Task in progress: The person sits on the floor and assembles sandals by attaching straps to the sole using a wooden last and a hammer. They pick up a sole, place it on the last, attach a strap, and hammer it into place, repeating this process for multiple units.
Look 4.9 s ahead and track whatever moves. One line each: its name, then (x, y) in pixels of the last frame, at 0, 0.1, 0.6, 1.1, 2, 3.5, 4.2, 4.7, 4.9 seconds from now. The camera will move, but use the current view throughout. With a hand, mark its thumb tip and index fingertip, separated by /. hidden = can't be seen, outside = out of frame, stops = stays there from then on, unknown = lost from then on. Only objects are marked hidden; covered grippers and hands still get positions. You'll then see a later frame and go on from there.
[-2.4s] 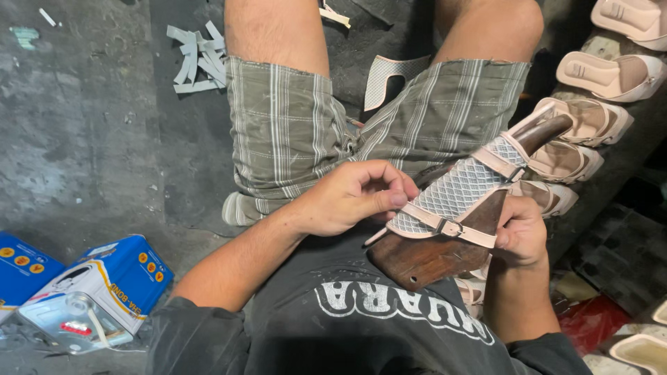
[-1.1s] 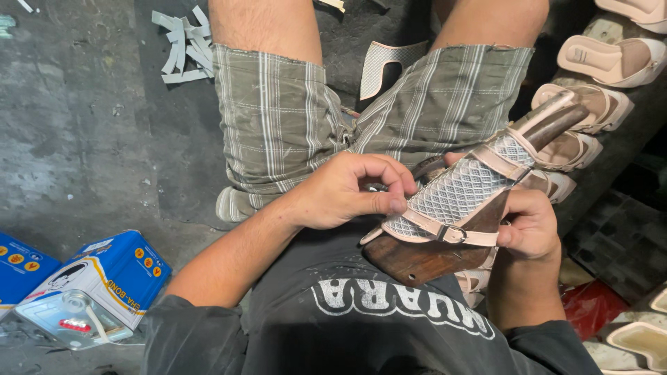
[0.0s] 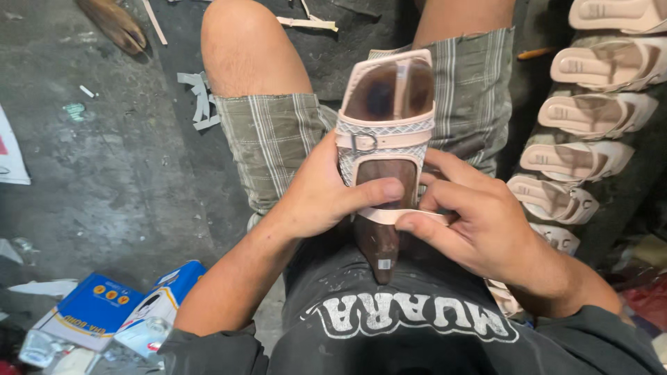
dark wooden shoe last: (386, 182) (369, 188) (321, 232) (223, 227) (339, 119) hidden hidden hidden hidden
pink sandal with mesh upper and buckles: (386, 141) (365, 147) (334, 210) (306, 229) (425, 105) (392, 85) (388, 86) (375, 94) (378, 83)
cobbler's hammer: (449, 166) (449, 166) (449, 166) (449, 166) (449, 166) (398, 137) (382, 119) (511, 100) (631, 113)
left hand: (371, 192)/(380, 134) (370, 191)/(372, 136) (313, 222)/(345, 160) (308, 213)/(345, 181) (376, 201)/(323, 138) (317, 70)/(304, 54) (300, 74)/(301, 57) (328, 77)/(294, 54) (326, 75)/(293, 55)
right hand: (418, 223)/(435, 220) (414, 223)/(424, 213) (396, 222)/(392, 216) (396, 252)/(399, 234) (430, 164)/(405, 114) (438, 171)/(430, 153) (422, 163)/(413, 125) (521, 146)/(533, 104) (554, 144)/(563, 120)

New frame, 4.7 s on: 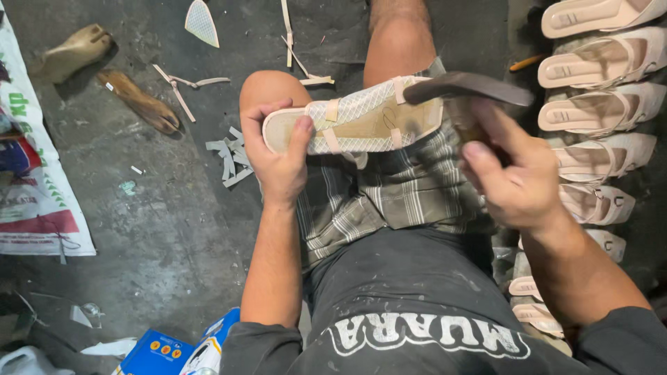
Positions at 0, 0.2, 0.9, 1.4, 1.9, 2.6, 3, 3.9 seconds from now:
pink sandal with mesh upper and buckles: (354, 120) (355, 110) (351, 114) (353, 119) (355, 114) (362, 105) (385, 106) (385, 106)
cobbler's hammer: (469, 104) (575, 99) (524, 206) (422, 149) (550, 171) (463, 74) (502, 86) (486, 87)
left hand: (304, 116)/(274, 103) (302, 115)/(274, 104) (298, 109)/(274, 102) (297, 108)/(273, 100) (299, 112)/(274, 101) (285, 119)/(268, 101) (263, 148)/(257, 150) (254, 199)/(245, 192)
right hand: (485, 144)/(488, 104) (513, 138)/(517, 114) (488, 208)/(490, 150) (448, 189)/(445, 159) (467, 155)/(468, 122) (470, 131)/(477, 82) (485, 151)/(509, 110) (446, 149)/(445, 141)

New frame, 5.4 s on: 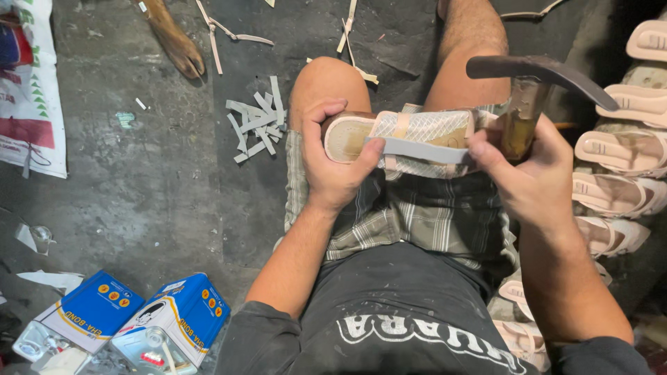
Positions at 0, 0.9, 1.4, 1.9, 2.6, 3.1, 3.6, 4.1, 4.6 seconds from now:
dark wooden shoe last: (360, 116) (360, 104) (348, 109) (349, 126) (350, 152) (384, 226) (373, 209) (364, 194) (364, 194)
pink sandal with mesh upper and buckles: (406, 139) (420, 130) (411, 134) (406, 110) (383, 146) (269, 99) (378, 119) outside outside
cobbler's hammer: (529, 94) (511, 240) (475, 184) (473, 186) (466, 221) stops
gray reinforcing strip: (419, 152) (430, 137) (419, 142) (428, 120) hidden hidden hidden hidden hidden
left hand: (379, 142)/(339, 105) (382, 128)/(344, 97) (381, 128)/(345, 97) (384, 125)/(346, 85) (393, 228)/(418, 118) (171, 128)/(274, 72) (276, 44)/(421, 22) (416, 44)/(408, 24) (409, 50)/(394, 40)
right hand: (481, 148)/(494, 134) (468, 215)/(468, 203) (473, 206)/(472, 202) (471, 213)/(475, 200) (422, 252)/(488, 187) (428, 301)/(420, 248) (444, 242)/(425, 210) outside outside

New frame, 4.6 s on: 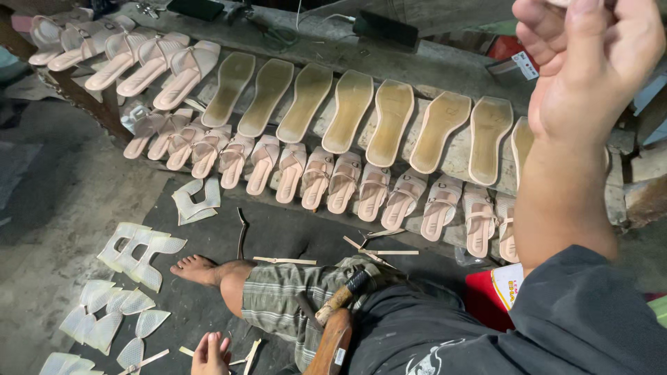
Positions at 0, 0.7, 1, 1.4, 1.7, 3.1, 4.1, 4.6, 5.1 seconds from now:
dark wooden shoe last: (331, 346) (331, 346) (331, 346) outside (288, 358) outside outside outside outside
plain pink insole: hidden outside (172, 304) outside outside outside (211, 354) outside outside
left hand: (209, 321)/(207, 323) (203, 328)/(196, 322) outside outside outside outside/(236, 357) outside/(145, 363) outside/(119, 363) outside/(132, 369)
right hand: (583, 8)/outside (461, 58)/(470, 2) (297, 266)/(300, 253) outside outside/(249, 353) (219, 320)/(205, 315) outside/(209, 350) (260, 374)/(234, 360) (266, 374)/(240, 363)

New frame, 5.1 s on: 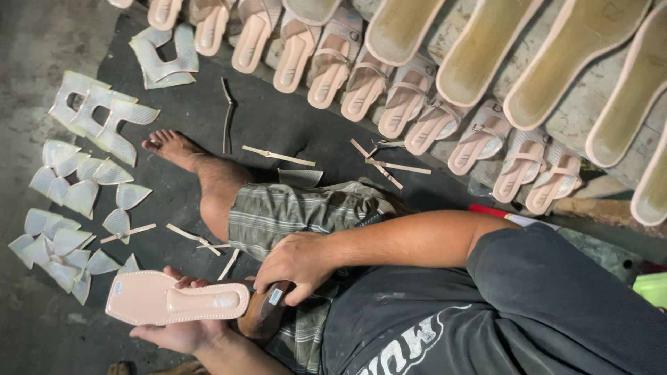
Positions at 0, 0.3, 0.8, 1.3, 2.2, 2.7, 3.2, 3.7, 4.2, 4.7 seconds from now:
dark wooden shoe last: (263, 310) (269, 320) (275, 326) (275, 324) (217, 312) (310, 307) (306, 313) (272, 293) (298, 295) (300, 300)
cobbler's hammer: (370, 219) (370, 219) (370, 219) (370, 219) (370, 219) hidden hidden hidden hidden (361, 240)
plain pink insole: (175, 299) (188, 306) (197, 312) (197, 310) (211, 350) (263, 281) (250, 280) (236, 287) (261, 249) (291, 262)
left hand: (128, 338)/(158, 281) (145, 346)/(155, 288) (154, 353)/(160, 297) (154, 352)/(160, 296) outside/(180, 321) (255, 309)/(299, 254) (252, 323)/(291, 264) (249, 293)/(262, 248) (272, 276)/(259, 254) (262, 285)/(243, 273)
right hand: (289, 301)/(262, 292) (296, 306)/(268, 298) (301, 313)/(273, 304) (303, 312)/(274, 303) (273, 304)/(245, 277) (259, 250)/(243, 242) (249, 265)/(237, 259) (242, 287)/(234, 281) (254, 271)/(238, 248) (375, 250)/(371, 232)

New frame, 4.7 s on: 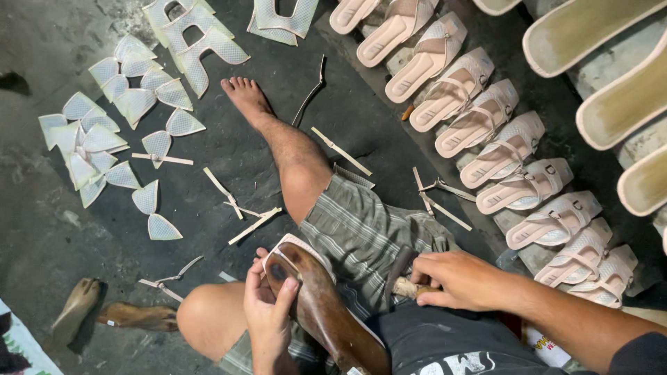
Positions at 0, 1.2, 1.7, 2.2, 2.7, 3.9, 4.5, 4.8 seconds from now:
dark wooden shoe last: (323, 312) (283, 274) (304, 269) (339, 312) (344, 313) (358, 328) (366, 331) (370, 334)
cobbler's hammer: (409, 283) hidden (409, 269) (409, 269) (409, 269) hidden hidden hidden
plain pink insole: (328, 271) (277, 242) (287, 219) (303, 245) (318, 255) (318, 251) (324, 253) (329, 254)
white mesh upper piece: (283, 16) hidden (285, 59) (326, 148) outside (344, 357) (334, 367) (330, 356)
second white mesh upper piece: (273, 34) hidden (196, 52) (208, 179) (208, 179) (208, 179) hidden hidden
left hand: (292, 280)/(274, 257) (274, 262)/(263, 258) (287, 246)/(275, 235) (312, 283)/(288, 263) (333, 297)/(311, 265) (318, 316)/(302, 271) (328, 320)/(311, 281) (331, 319)/(313, 276)

